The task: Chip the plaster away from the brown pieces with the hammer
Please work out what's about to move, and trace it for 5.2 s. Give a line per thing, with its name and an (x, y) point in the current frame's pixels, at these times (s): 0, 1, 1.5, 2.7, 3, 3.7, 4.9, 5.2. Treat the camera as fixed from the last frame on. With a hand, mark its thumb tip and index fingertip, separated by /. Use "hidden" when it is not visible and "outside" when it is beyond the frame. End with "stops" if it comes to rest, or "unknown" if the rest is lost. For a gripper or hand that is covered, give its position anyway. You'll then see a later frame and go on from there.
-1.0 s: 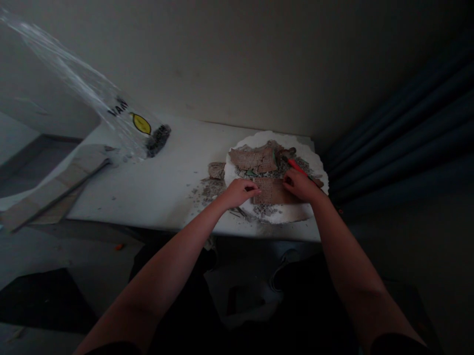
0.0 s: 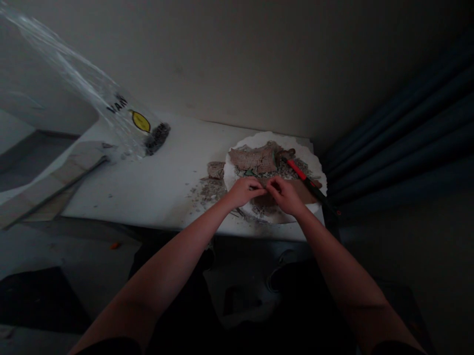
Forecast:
right hand: (265, 187)/(266, 190) (281, 184)/(282, 186) (281, 184)/(282, 185) (288, 177)/(285, 177) (266, 186)/(268, 188) (283, 186)/(281, 187) (279, 184)/(279, 185) (279, 185)/(279, 186)

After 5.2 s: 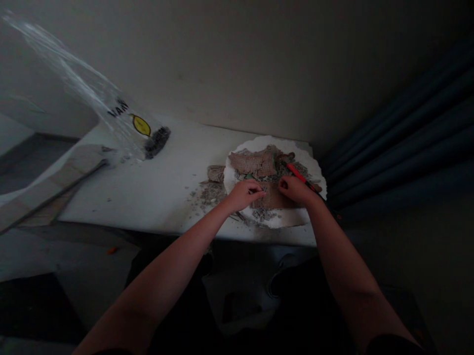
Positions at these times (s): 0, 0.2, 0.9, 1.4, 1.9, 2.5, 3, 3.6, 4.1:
right hand: (279, 188)/(279, 189) (279, 188)/(280, 189) (281, 186)/(280, 187) (268, 191)/(270, 193) (284, 181)/(287, 183) (276, 188)/(277, 189) stops

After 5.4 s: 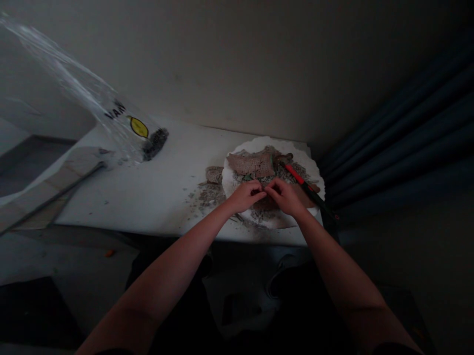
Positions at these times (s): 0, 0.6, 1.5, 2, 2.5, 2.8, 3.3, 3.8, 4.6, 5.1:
left hand: (267, 194)/(261, 199) (259, 186)/(258, 192) (260, 186)/(258, 192) (259, 186)/(257, 191) (259, 186)/(258, 191) (262, 188)/(257, 196) (260, 193)/(257, 200) (260, 194)/(256, 200) (220, 211)/(217, 217) (221, 209)/(220, 212)
right hand: (265, 188)/(269, 192) (275, 188)/(273, 190) (273, 189)/(268, 188) (274, 188)/(270, 188) (275, 186)/(272, 187) (276, 186)/(274, 186) (278, 184)/(278, 185) (277, 182)/(275, 183) (233, 216)/(230, 218) (267, 201)/(265, 199)

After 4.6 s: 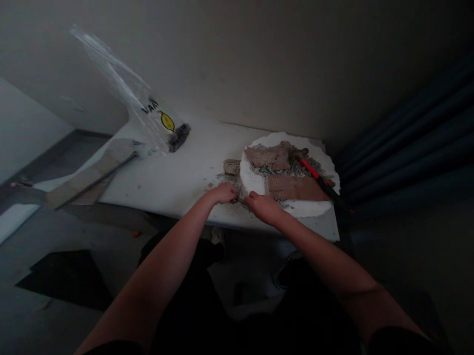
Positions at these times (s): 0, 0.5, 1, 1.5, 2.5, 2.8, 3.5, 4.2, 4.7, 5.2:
left hand: (237, 199)/(234, 204) (238, 197)/(237, 200) (280, 191)/(282, 187) (307, 186)/(302, 185) (293, 187)/(291, 188) (296, 187)/(296, 186) (289, 174)/(286, 173) (286, 178)/(285, 177) stops
right hand: (249, 203)/(247, 205) (282, 192)/(280, 190) (289, 193)/(290, 195) (311, 189)/(311, 193) (319, 179)/(317, 176) (302, 188)/(298, 188) (316, 177)/(314, 178) (321, 181)/(319, 181) (321, 181)/(319, 182) (320, 186)/(320, 182)

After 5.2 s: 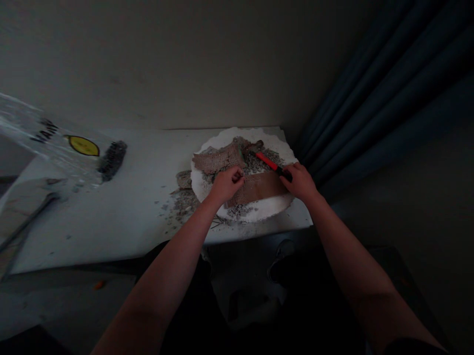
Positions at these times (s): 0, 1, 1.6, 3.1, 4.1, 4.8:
hammer with red and black handle: (277, 169) (278, 183) (278, 198) (271, 196) (269, 200) (270, 204)
left hand: (243, 180)/(243, 178) (245, 182)/(245, 181) (246, 181)/(245, 182) (245, 183)/(245, 185) (239, 183)/(241, 174) (234, 180)/(238, 169)
right hand: (282, 178)/(282, 174) (281, 193)/(277, 175) (284, 225)/(277, 196) (279, 223)/(271, 193) (278, 224)/(269, 196) (278, 226)/(269, 199)

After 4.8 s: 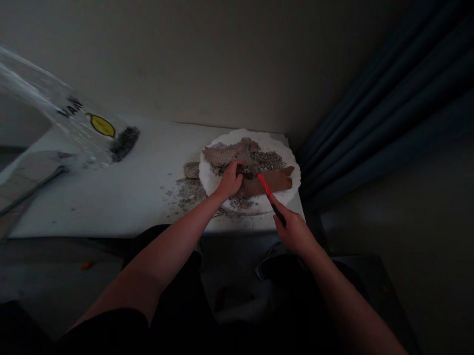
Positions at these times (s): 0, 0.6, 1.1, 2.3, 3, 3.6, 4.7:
hammer with red and black handle: (270, 198) (291, 190) (288, 192) (289, 192) (290, 192) (290, 192) (280, 189)
left hand: (239, 175)/(244, 165) (207, 210)/(203, 209) (203, 201)/(202, 200) (250, 174)/(251, 173) (252, 174)/(252, 174) (252, 174)/(251, 174) (251, 177)/(247, 165)
right hand: (276, 218)/(270, 194) (292, 206)/(290, 185) (291, 208)/(288, 188) (293, 209)/(289, 187) (292, 209)/(289, 187) (292, 209)/(289, 187) (283, 212)/(278, 185)

